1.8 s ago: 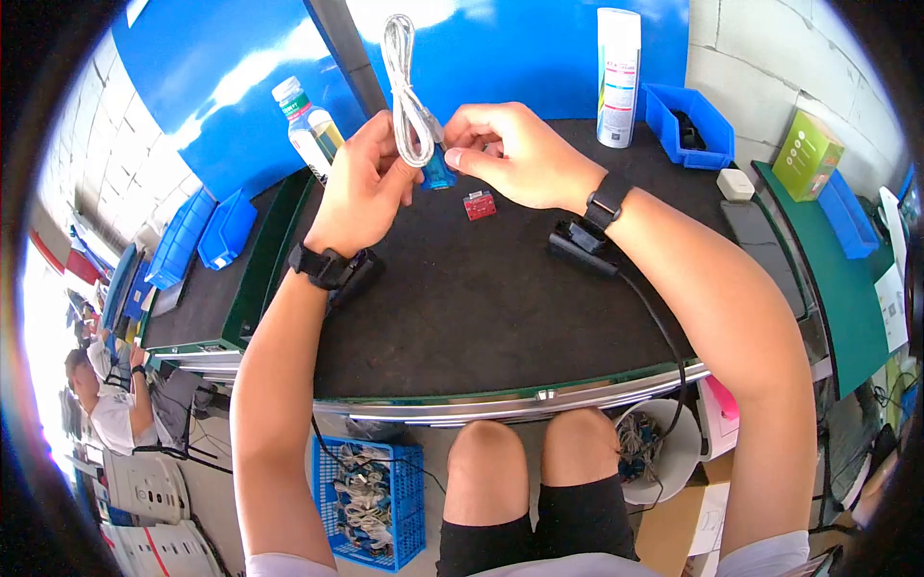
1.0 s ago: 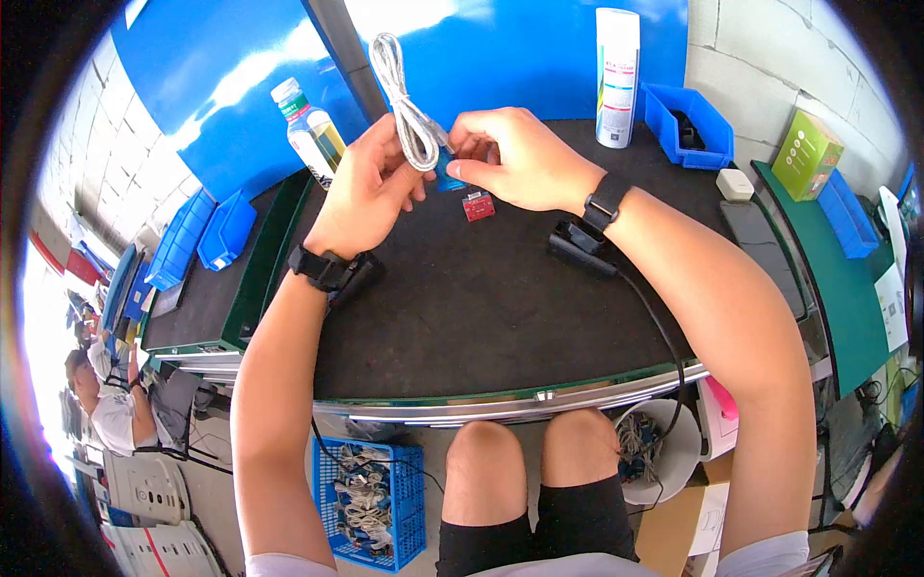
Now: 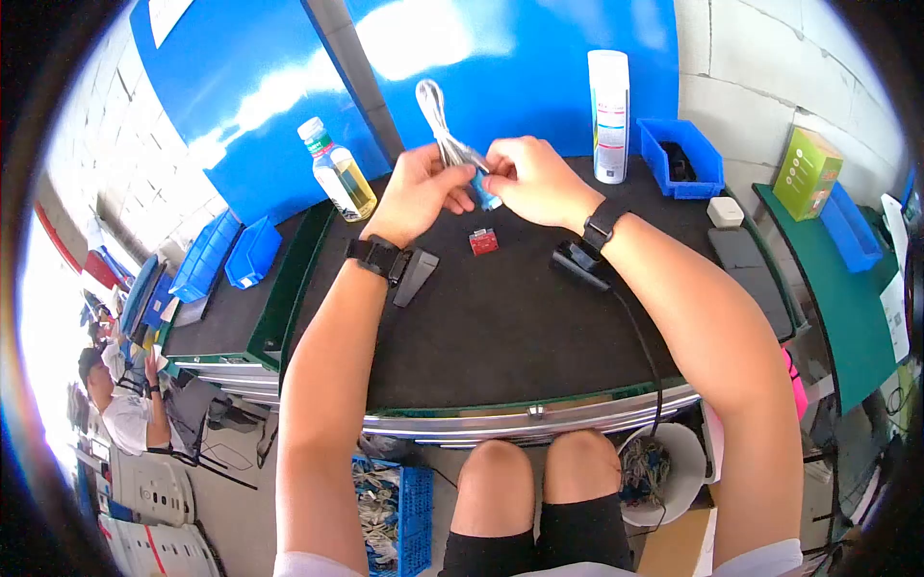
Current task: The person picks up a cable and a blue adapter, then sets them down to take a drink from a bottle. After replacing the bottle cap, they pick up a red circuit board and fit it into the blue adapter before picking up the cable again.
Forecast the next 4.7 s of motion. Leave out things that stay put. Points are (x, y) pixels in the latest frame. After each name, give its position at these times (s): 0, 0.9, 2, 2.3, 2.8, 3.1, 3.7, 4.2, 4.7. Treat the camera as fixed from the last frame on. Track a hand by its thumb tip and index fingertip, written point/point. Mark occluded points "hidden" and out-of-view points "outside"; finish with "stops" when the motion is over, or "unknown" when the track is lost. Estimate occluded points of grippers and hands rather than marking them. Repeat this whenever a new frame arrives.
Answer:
coiled white cable with blue serial adapter: (452, 146) (440, 180) (439, 176) (444, 175) stops
left hand: (471, 168)/(474, 167) (458, 185)/(460, 194) (452, 180)/(455, 193) (455, 181)/(458, 191) (467, 193)/(463, 195) (468, 192)/(465, 196) (462, 187)/(465, 191) (459, 183)/(468, 191) (457, 178)/(465, 191)
right hand: (487, 180)/(492, 177) (489, 210)/(484, 201) (483, 211)/(485, 203) (483, 214)/(485, 202) (484, 217)/(487, 204) (485, 220)/(488, 208) stops

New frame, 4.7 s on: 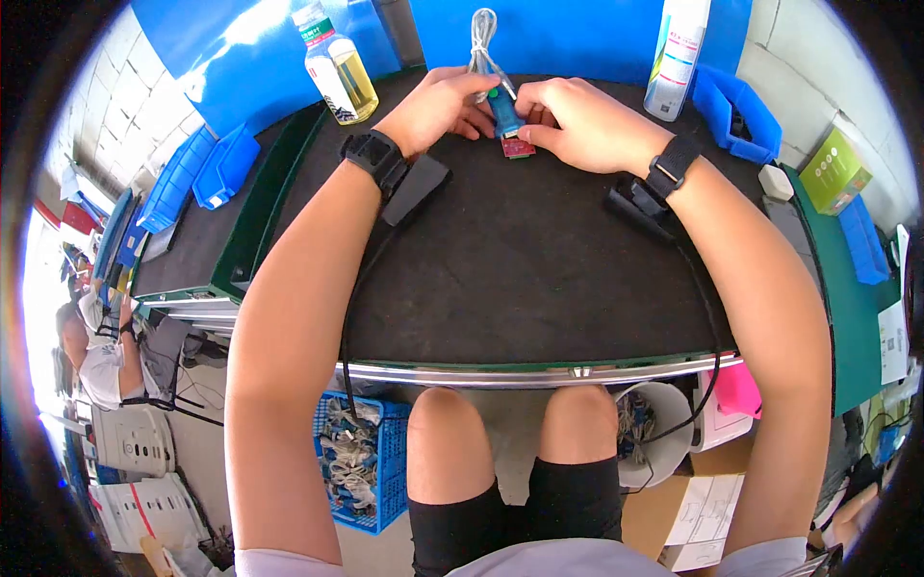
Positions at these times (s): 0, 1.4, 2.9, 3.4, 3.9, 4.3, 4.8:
left hand: (496, 73)/(499, 93) (514, 101)/(504, 103) (515, 108)/(504, 105) (515, 108)/(507, 104) (507, 100)/(500, 98) (507, 100)/(500, 99) (497, 87)/(496, 90)
right hand: (526, 131)/(533, 120) (526, 130)/(533, 121) (526, 133)/(533, 124) (525, 135)/(531, 126) (527, 130)/(531, 125) (516, 159)/(550, 141) (517, 153)/(536, 124)

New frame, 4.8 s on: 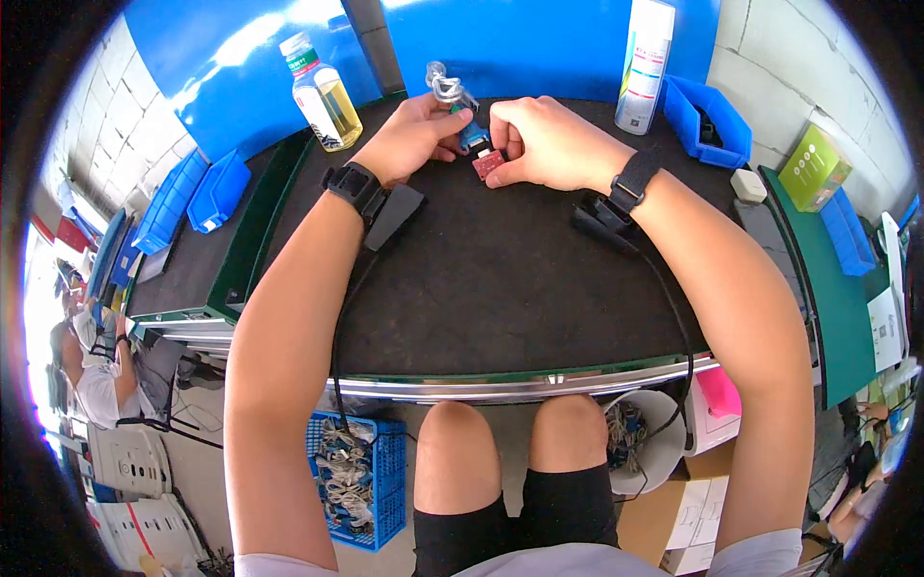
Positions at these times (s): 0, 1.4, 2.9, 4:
coiled white cable with blue serial adapter: (452, 95) (466, 90) (463, 89) (473, 86)
left hand: (471, 114)/(471, 117) (487, 118)/(487, 100) (486, 120)/(479, 104) (487, 118)/(488, 101)
right hand: (490, 177)/(507, 148) (501, 184)/(501, 164) (492, 166)/(497, 148) (493, 162)/(483, 146)

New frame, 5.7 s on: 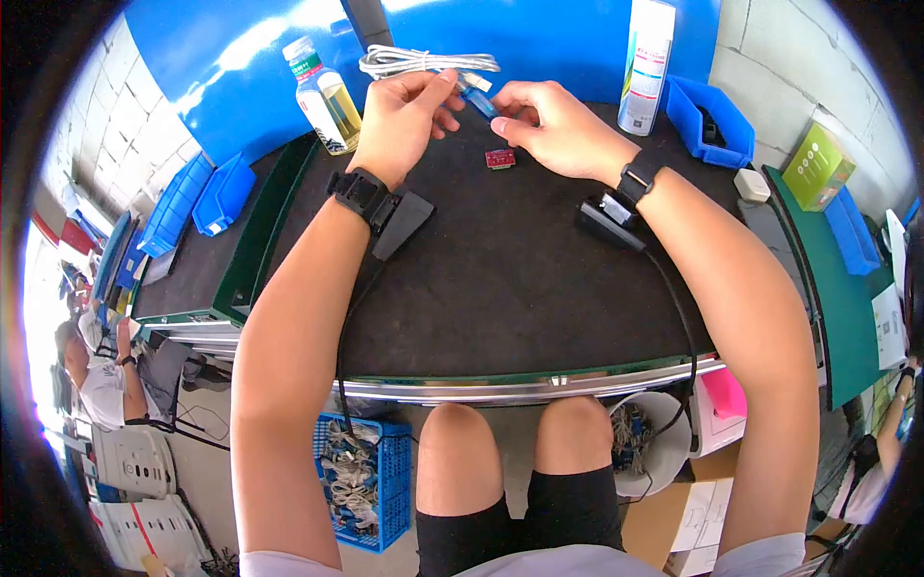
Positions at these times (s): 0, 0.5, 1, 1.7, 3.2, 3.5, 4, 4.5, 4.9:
coiled white cable with blue serial adapter: (436, 66) (444, 67) (428, 67) (407, 105) (416, 126) (434, 132) (435, 133) (444, 108) (425, 105)
left hand: (451, 72)/(459, 93) (461, 78)/(471, 89) (444, 71)/(457, 84) (419, 103)/(430, 115) (438, 101)/(476, 137) (447, 104)/(502, 172) (440, 104)/(509, 166) (420, 96)/(511, 154) (455, 115)/(493, 149)
right hand: (491, 124)/(495, 117) (496, 125)/(497, 107) (493, 114)/(496, 101) (473, 117)/(478, 117) (517, 152)/(516, 113) (518, 163)/(516, 119) (520, 169)/(510, 127) (518, 175)/(516, 131) (508, 156)/(505, 121)

